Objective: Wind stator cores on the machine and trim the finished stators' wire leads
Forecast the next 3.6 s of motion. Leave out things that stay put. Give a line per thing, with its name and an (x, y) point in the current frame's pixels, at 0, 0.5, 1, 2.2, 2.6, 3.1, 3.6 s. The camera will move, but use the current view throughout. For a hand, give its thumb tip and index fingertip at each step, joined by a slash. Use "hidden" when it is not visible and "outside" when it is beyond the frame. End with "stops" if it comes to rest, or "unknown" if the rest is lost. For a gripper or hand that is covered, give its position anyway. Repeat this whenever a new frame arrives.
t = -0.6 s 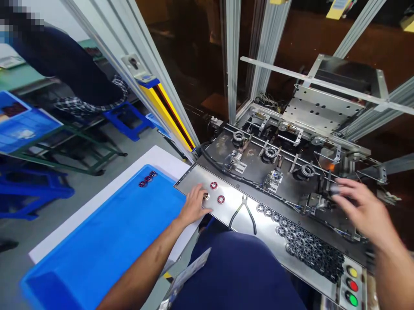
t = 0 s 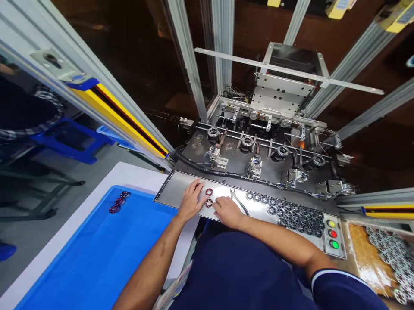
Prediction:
bare gray stator core: (249, 195) (249, 197) (240, 197) (240, 214) (224, 158) (211, 129) (210, 130)
left hand: (206, 196)/(204, 183) (211, 200)/(206, 186) (225, 201)/(227, 191) (241, 227)/(246, 207) (206, 194)/(207, 181) (201, 194)/(196, 184) (202, 194)/(196, 183)
right hand: (214, 213)/(214, 207) (250, 205)/(247, 198) (240, 204)/(237, 196) (249, 221)/(241, 225) (231, 164)/(229, 171) (210, 131)/(209, 129) (209, 133)/(211, 130)

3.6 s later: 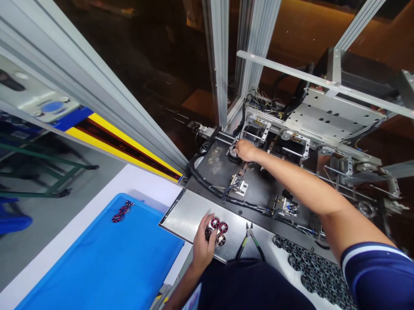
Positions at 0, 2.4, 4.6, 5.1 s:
bare gray stator core: (278, 240) (275, 247) (274, 171) (272, 170)
left hand: (214, 229)/(208, 213) outside/(261, 287) (258, 247)/(248, 228) (261, 252)/(255, 238)
right hand: (231, 152)/(233, 148) (271, 256)/(272, 249) (273, 171)/(271, 167) (270, 172)/(269, 166)

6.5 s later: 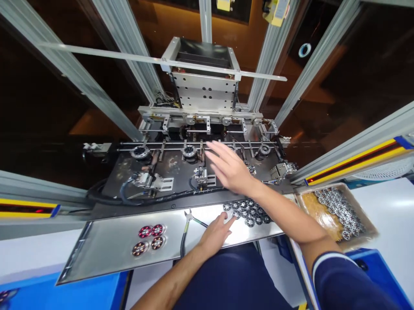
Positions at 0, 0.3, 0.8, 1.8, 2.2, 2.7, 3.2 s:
bare gray stator core: (235, 214) (228, 221) (219, 233) (233, 147) (229, 150) stops
bare gray stator core: (250, 221) (250, 221) (250, 221) (250, 221) (246, 225) (238, 222) (202, 219)
left hand: (235, 230)/(235, 218) (232, 226)/(231, 221) (217, 236)/(215, 229) (238, 237)/(247, 230) (240, 237)/(245, 228) (239, 228)/(240, 222) (200, 226)/(200, 215)
right hand: (213, 166)/(203, 155) (257, 214)/(250, 208) (220, 238)/(215, 229) (236, 150)/(236, 158) (228, 152)/(225, 147) (227, 153)/(225, 149) (225, 149)/(224, 146)

